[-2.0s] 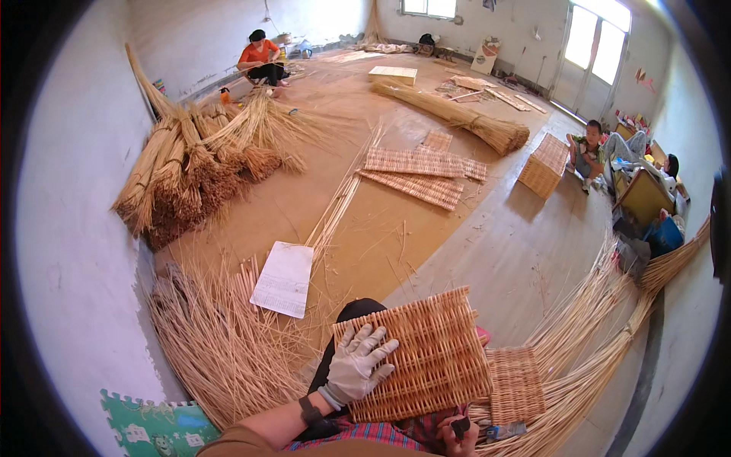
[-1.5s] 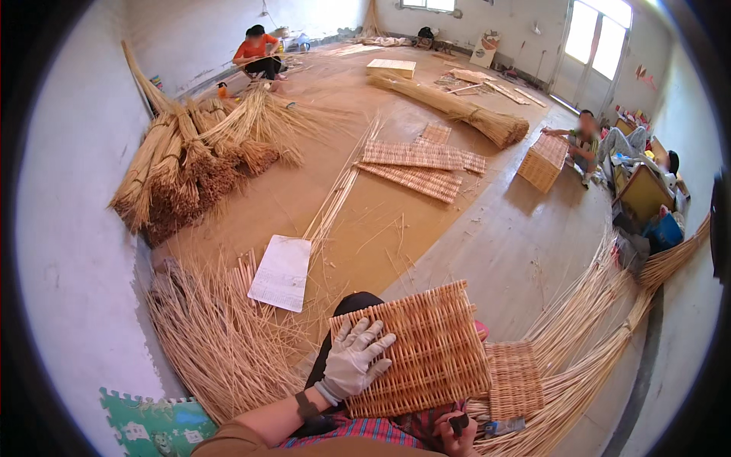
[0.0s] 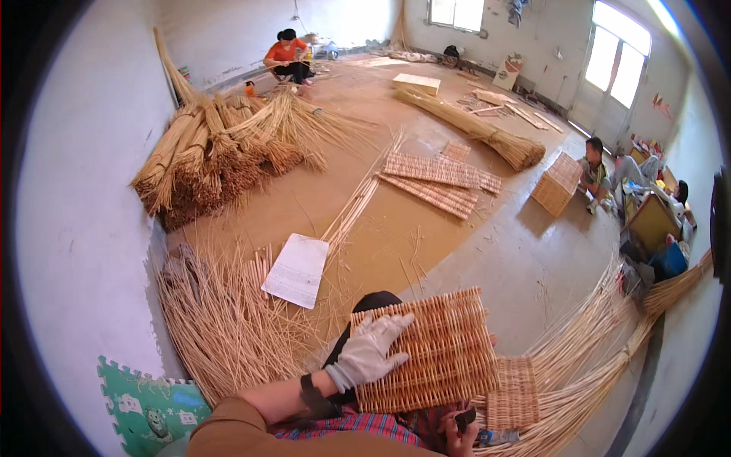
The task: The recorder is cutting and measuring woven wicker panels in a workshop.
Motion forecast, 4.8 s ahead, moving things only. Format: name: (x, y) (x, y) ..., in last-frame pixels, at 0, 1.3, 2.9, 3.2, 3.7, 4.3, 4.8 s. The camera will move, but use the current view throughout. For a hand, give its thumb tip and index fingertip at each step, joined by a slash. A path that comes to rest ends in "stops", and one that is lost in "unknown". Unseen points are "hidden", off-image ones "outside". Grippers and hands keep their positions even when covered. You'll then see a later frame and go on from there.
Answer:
red-handled pruning shears: (464, 419) (437, 422) (442, 421) (443, 421) (442, 421) (443, 421) (504, 427)
left hand: (407, 357)/(407, 317) (424, 328)/(412, 300) (424, 318)/(416, 300) (424, 318)/(416, 300) unknown
right hand: (448, 416)/(449, 407) (426, 421)/(429, 415) (432, 418)/(434, 417) (432, 418)/(434, 417) (431, 418)/(435, 419) (432, 418)/(435, 417) (477, 427)/(479, 427)

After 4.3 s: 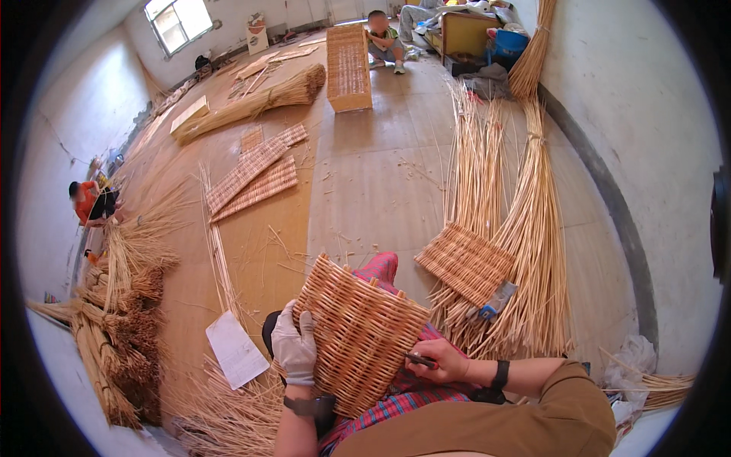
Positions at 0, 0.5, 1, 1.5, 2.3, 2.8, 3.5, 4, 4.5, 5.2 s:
rectangular woven wicker panel: hidden (349, 335) (363, 337) (362, 333) (358, 330) (354, 332) (356, 333) (361, 338) (345, 333) (321, 336)
red-handled pruning shears: (423, 361) (480, 313) (445, 323) (442, 303) (419, 285) (398, 287) (376, 262) (430, 294) (427, 300) (432, 298)
right hand: (410, 368)/(412, 365) (456, 336)/(460, 333) (441, 338)/(430, 311) (436, 317)/(447, 310) (409, 299)/(417, 290) (393, 301)/(399, 283) (370, 273)/(377, 261) (422, 310)/(425, 307) (425, 328)/(422, 319) (424, 315)/(426, 319)

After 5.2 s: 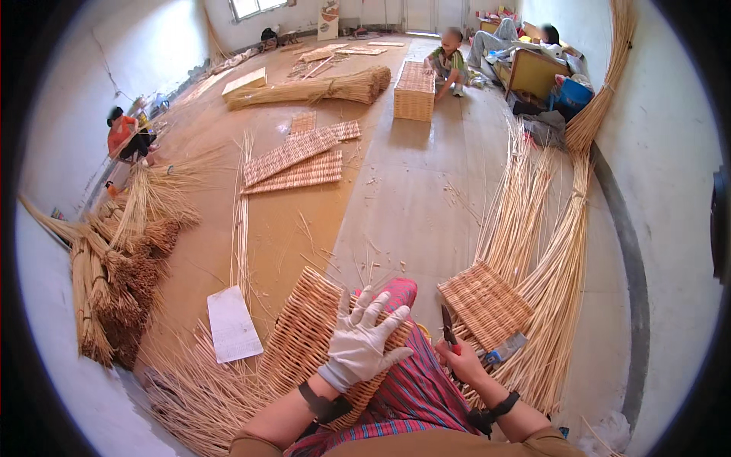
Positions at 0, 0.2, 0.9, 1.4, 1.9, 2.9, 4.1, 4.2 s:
red-handled pruning shears: (449, 331) (450, 321) (434, 310) (429, 313) (419, 329) (418, 349) (427, 344) (421, 347)
left hand: (410, 348)/(403, 310) (410, 348)/(403, 313) (406, 341)/(398, 313) (406, 340)/(397, 314) (408, 338)/(398, 310) (396, 340)/(393, 312) stops
right hand: (436, 346)/(436, 351) (427, 336)/(423, 329) (410, 323)/(406, 324) (407, 324)/(405, 324) (404, 340)/(408, 336) (407, 363)/(423, 344) (416, 357)/(420, 355) (413, 360)/(412, 359)

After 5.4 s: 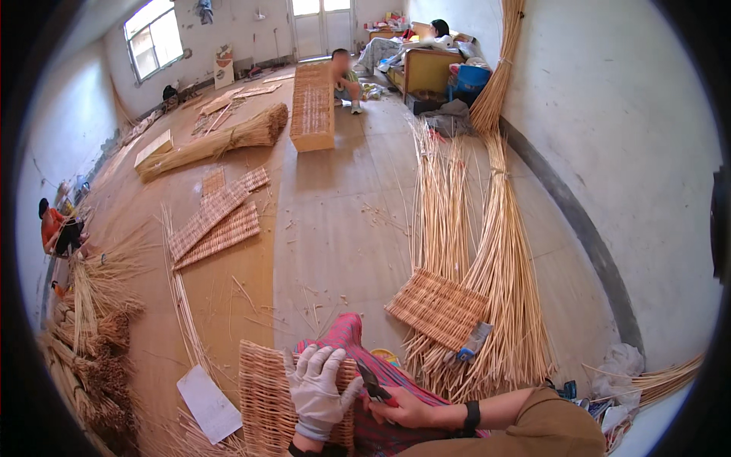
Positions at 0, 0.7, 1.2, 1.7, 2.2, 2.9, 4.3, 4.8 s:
rectangular woven wicker panel: (295, 409) (302, 412) (302, 412) (241, 384) (298, 412) (296, 413) (293, 400) (294, 400)
red-handled pruning shears: (377, 388) (381, 388) (388, 381) (390, 381) (392, 380) (393, 376) (378, 371) (368, 374)
left hand: (361, 381)/(338, 355) (258, 395)/(236, 382) (250, 403)/(239, 388) (239, 445)/(229, 429) (353, 413)/(338, 381) (363, 394)/(338, 357) (352, 377)/(332, 355) (352, 379)/(332, 358)
right hand: (369, 406)/(366, 406) (373, 404)/(367, 404) (379, 400)/(371, 402) (382, 398)/(374, 402) (384, 399)/(374, 402) (385, 396)/(375, 399) (366, 388)/(378, 365) (358, 387)/(368, 367)

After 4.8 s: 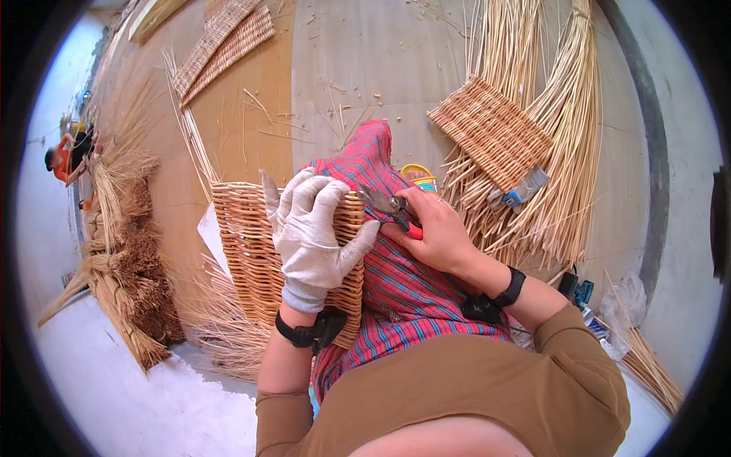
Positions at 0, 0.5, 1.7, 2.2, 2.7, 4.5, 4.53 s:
rectangular woven wicker panel: (291, 258) (296, 253) (330, 192) (332, 192) (330, 200) (210, 174) (210, 174)
red-handled pruning shears: (397, 210) (430, 182) (427, 210) (431, 186) (433, 190) (433, 198) (433, 199)
left hand: (374, 223)/(347, 191) (383, 223)/(351, 185) (344, 272)/(339, 240) (340, 274)/(334, 244) (312, 286)/(306, 258) (315, 238)/(293, 219) (315, 237)/(294, 218)
right hand: (382, 230)/(399, 200) (408, 204)/(430, 192) (420, 233)/(418, 226) (427, 201)/(431, 217) (427, 206)/(420, 215) (425, 213)/(416, 215) (424, 214)/(415, 216)

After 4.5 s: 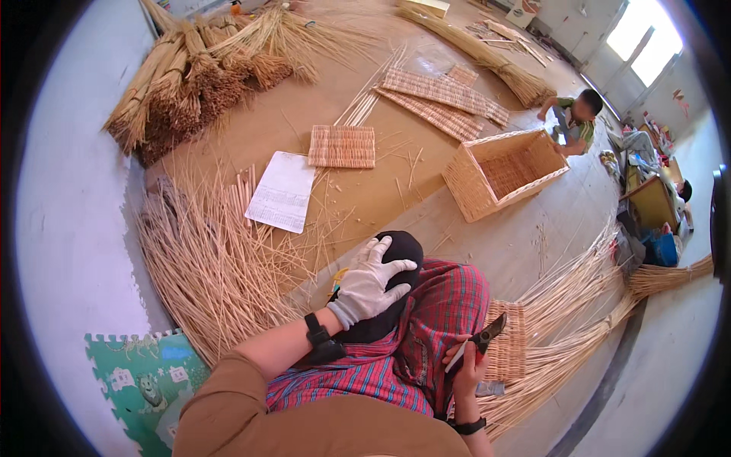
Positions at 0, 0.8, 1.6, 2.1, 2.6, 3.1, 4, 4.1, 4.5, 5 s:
rectangular woven wicker panel: (503, 340) (503, 340) (503, 340) (511, 342) (490, 330) (508, 336) (504, 327) (499, 324) (425, 299) (414, 286)
red-handled pruning shears: (482, 339) (490, 343) (480, 387) (496, 378) (480, 362) (481, 366) (394, 356) (395, 359) (520, 360) (465, 408)
left hand: (407, 287)/(409, 263) (403, 290)/(405, 266) (391, 273)/(394, 251) (402, 280)/(403, 257) (395, 276)/(397, 255) (365, 317)/(367, 302) (404, 297)/(422, 283) (403, 305)/(413, 278) (329, 287)/(335, 257) (335, 290)/(331, 250)
right hand: (471, 342)/(460, 338) (486, 346)/(471, 344) (472, 369)/(472, 370) (479, 364)/(476, 369) (477, 361)/(478, 362) (476, 357)/(480, 366) (407, 349)/(420, 338) (393, 359)/(405, 343) (498, 359)/(519, 355) (460, 392)/(481, 398)

